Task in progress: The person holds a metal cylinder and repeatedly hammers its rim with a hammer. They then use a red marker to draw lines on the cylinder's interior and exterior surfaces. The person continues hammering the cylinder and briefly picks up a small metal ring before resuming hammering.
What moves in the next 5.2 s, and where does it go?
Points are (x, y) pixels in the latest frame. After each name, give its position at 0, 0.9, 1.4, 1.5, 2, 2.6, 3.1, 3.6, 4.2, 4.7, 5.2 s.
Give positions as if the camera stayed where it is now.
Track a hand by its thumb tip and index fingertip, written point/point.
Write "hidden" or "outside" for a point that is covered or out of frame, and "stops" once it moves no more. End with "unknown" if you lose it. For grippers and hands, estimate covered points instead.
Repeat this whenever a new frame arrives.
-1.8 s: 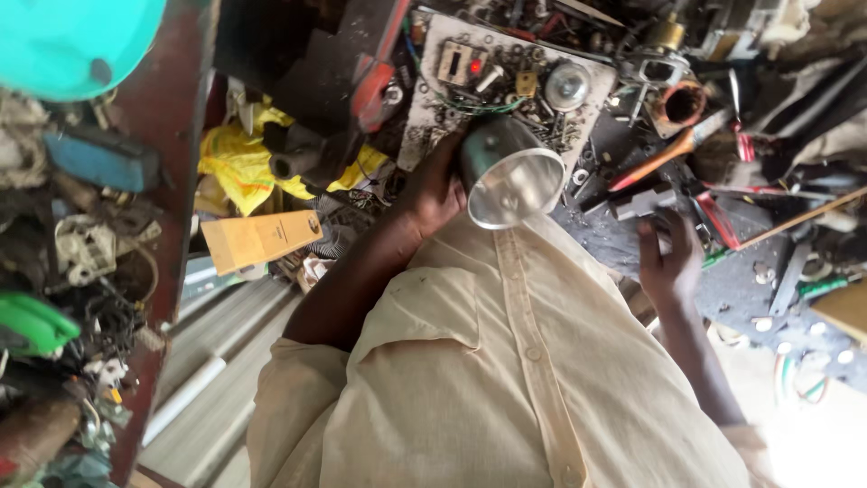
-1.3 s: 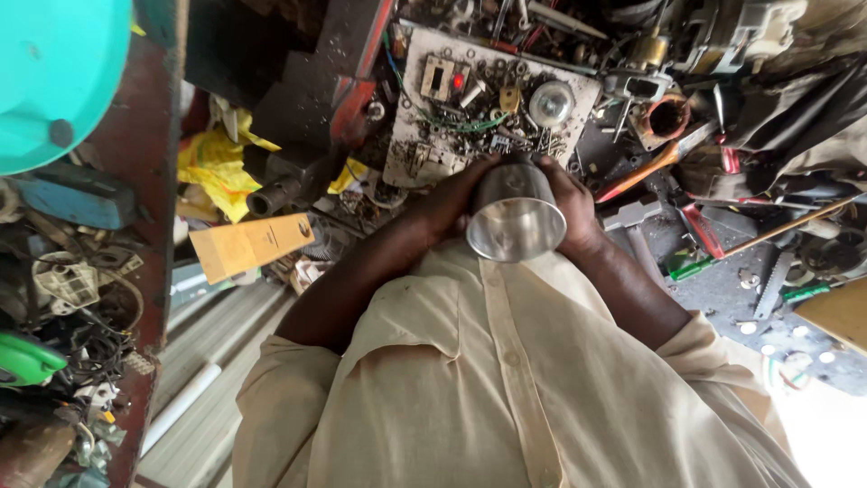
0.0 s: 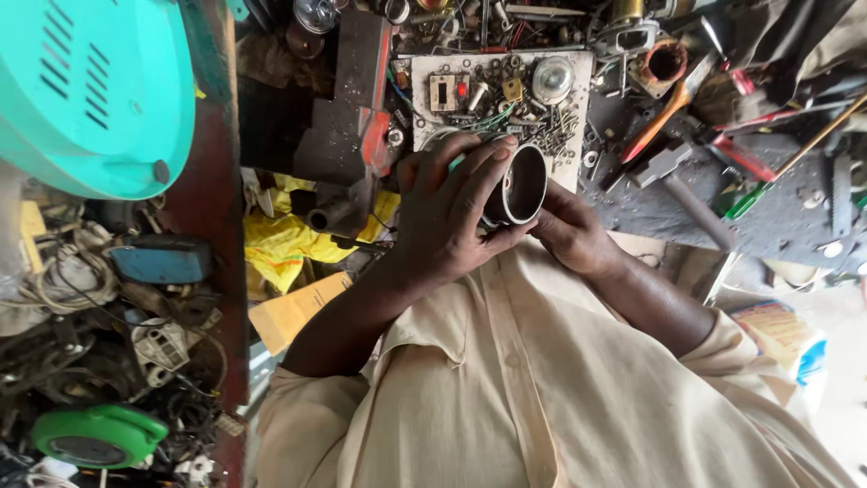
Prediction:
steel mixer jar with black base: (499, 182) (452, 205) (336, 206) (332, 201) (337, 188) (368, 187) (380, 203) (383, 203) (382, 206) (344, 230) (299, 264)
left hand: (529, 217)/(505, 146) (484, 249)/(413, 171) (251, 228)/(287, 183) (249, 228)/(285, 182) (247, 218)/(282, 170) (277, 206)/(324, 171) (288, 214)/(334, 178) (294, 212)/(342, 184) (292, 214)/(337, 182) (276, 255)/(307, 205) (223, 290)/(249, 238)
right hand: (526, 213)/(503, 181) (537, 210)/(522, 186) (512, 207)/(505, 187) (515, 205)/(508, 185) (522, 208)/(516, 188) (421, 306)/(424, 234) (398, 262)/(367, 224) (397, 260)/(366, 236) (444, 270)/(460, 243) (536, 177)/(553, 148) (557, 135)/(564, 114)

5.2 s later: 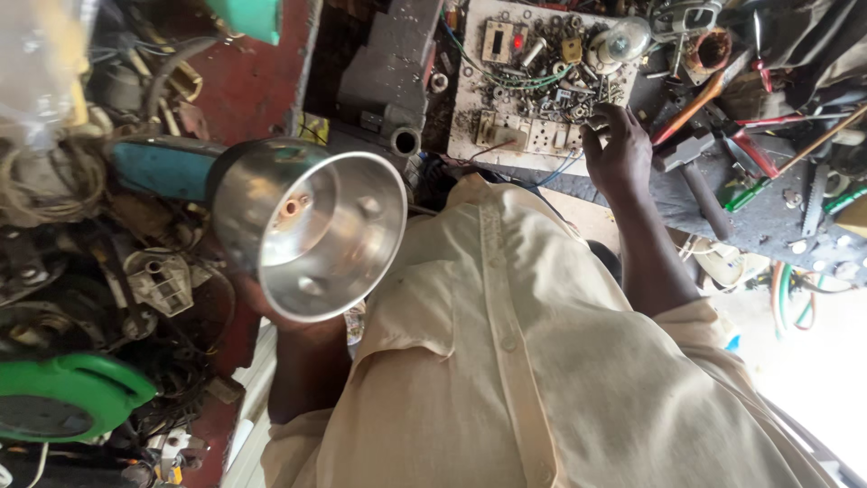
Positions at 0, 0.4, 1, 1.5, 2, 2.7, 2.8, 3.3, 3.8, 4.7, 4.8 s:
steel mixer jar with black base: (309, 228) (303, 224) (309, 212) (313, 189) (359, 204) (302, 223) (245, 251) (272, 272) (319, 248) (360, 179) (359, 179)
left hand: (223, 246)/(257, 192) (236, 247)/(261, 196) (230, 229)/(266, 181) (241, 219)/(257, 162) (385, 272)/(252, 227) (368, 243)/(217, 227) (317, 284)/(149, 282) (324, 305)/(196, 293) (379, 268)/(250, 250) (407, 198)/(313, 165) (405, 198)/(314, 164)
right hand: (585, 128)/(596, 108) (587, 128)/(594, 114) (632, 133)/(637, 128) (605, 101)/(611, 84) (617, 95)/(619, 91) (447, 194)/(442, 139) (411, 197)/(405, 136) (381, 171)/(376, 135) (404, 163)/(401, 119) (508, 162)/(493, 141) (504, 163)/(484, 143)

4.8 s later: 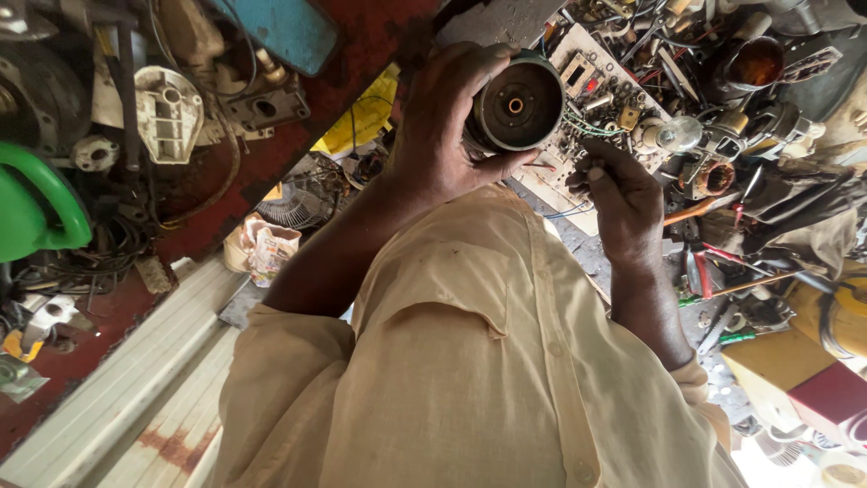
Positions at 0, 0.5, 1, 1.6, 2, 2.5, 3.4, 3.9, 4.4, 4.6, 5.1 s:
steel mixer jar with black base: (516, 103) (508, 110) (511, 122) (501, 123) (494, 130) (490, 133) (530, 120) (521, 124) (524, 119) (525, 125) (539, 123)
hammer: (675, 258) (675, 258) (675, 258) (675, 258) (675, 258) (675, 258) (692, 258) (714, 236) (695, 98) (656, 79) (762, 48)
left hand: (530, 149)/(501, 58) (529, 177)/(496, 56) (528, 162)/(511, 58) (522, 166)/(498, 63) (521, 162)/(497, 66) (521, 165)/(492, 69) (542, 171)/(535, 68) (534, 167)/(513, 74) (542, 166)/(520, 63) (540, 167)/(521, 59) (546, 172)/(526, 69)
right hand: (595, 171)/(587, 144) (593, 174)/(603, 157) (522, 145)/(523, 122) (518, 124)/(520, 104) (495, 140)/(498, 128) (490, 129)/(497, 124) (669, 259)/(704, 248) (699, 240)/(696, 241) (625, 185)/(629, 148) (565, 163)/(573, 131) (636, 158)/(630, 126)

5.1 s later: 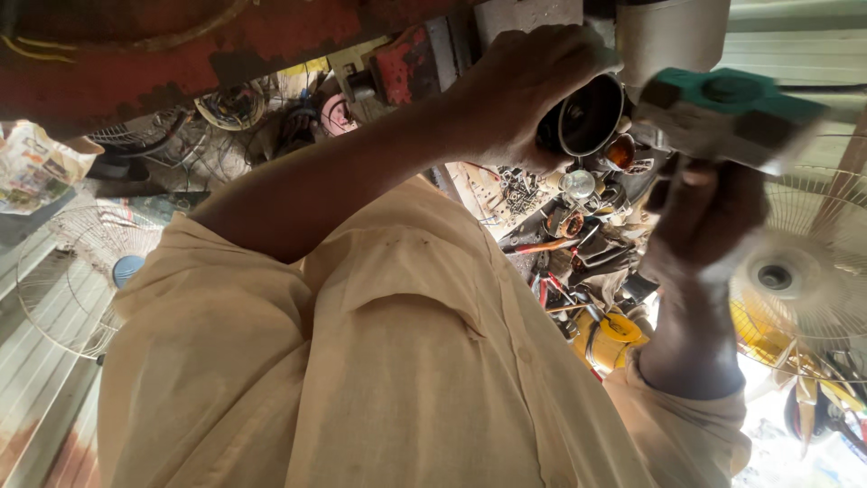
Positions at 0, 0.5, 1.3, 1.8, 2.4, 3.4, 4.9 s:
steel mixer jar with black base: (583, 118) (572, 124) (585, 124) (586, 122) (590, 122) (591, 126) (726, 74)
hammer: (721, 129) (647, 121) (726, 141) (694, 136) (715, 139) (723, 153) (573, 272)
left hand: (554, 166)/(611, 63) (554, 167)/(615, 63) (556, 173)/(618, 68) (556, 174)/(621, 70) (562, 173)/(623, 69) (562, 174)/(628, 69) (627, 205)/outside
right hand: (695, 167)/(681, 143) (636, 157)/(640, 141) (705, 174)/(680, 168) (683, 173)/(671, 166) (696, 176)/(680, 180) (700, 182)/(688, 185) (554, 271)/(581, 272)

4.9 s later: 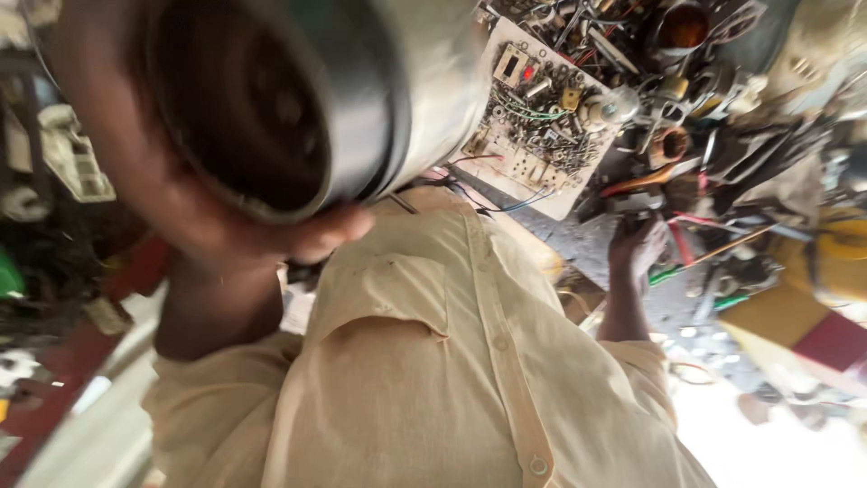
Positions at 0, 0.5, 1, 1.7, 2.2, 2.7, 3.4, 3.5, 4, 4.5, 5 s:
steel mixer jar with black base: (312, 95) (355, 138) (351, 165) (461, 154) (453, 163) (467, 177) (494, 169) (496, 166) (532, 147) (543, 132) (537, 117)
hammer: (634, 206) (633, 187) stops
thin dark metal tool: hidden hidden hidden (515, 161) (509, 184) (546, 175) hidden hidden hidden hidden hidden
left hand: (354, 234)/(167, 34) (373, 227)/(264, 80) (368, 235)/(274, 107) (477, 196)/(487, 101) (463, 212)/(483, 107) (476, 223)/(491, 119) (493, 206)/(484, 159) (495, 204)/(485, 154) (531, 178)/(523, 126) (538, 163)/(549, 73) (530, 149)/(547, 62)
right hand: (623, 210)/(655, 199) (436, 151)/(472, 79) (648, 71)/(654, 58) (525, 171)/(523, 155) (518, 187)/(521, 173) (530, 169)/(546, 140) (536, 214)/(544, 198) (539, 218)/(547, 202) (563, 228)/(571, 212) (582, 250)/(594, 239) (579, 246)/(588, 235)

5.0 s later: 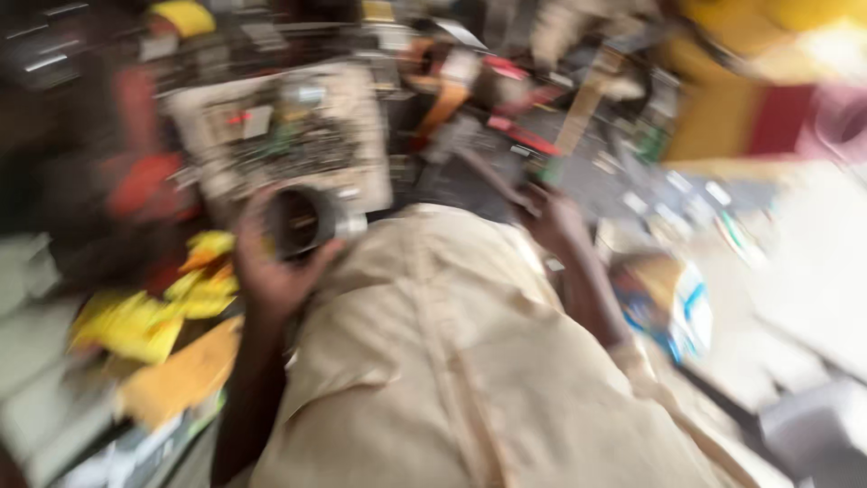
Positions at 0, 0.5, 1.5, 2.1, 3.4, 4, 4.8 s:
steel mixer jar with black base: (314, 221) (311, 221) (368, 185) (363, 176) (389, 198) (396, 204) (416, 207)
small oil bottle with red nozzle: hidden hidden (774, 90) (830, 100) (601, 166) (545, 195) (547, 171)
left hand: (338, 240)/(272, 189) (330, 239)/(269, 197) (381, 208)/(338, 137) (374, 198)/(337, 130) (400, 224)/(368, 153) (409, 232)/(384, 164) (430, 232)/(405, 163)
right hand: (518, 204)/(518, 187) (529, 190)/(532, 175) (748, 93)/(794, 81) (809, 101)/(855, 104) (596, 195)/(665, 129) (550, 215)/(562, 166) (536, 183)/(571, 157)

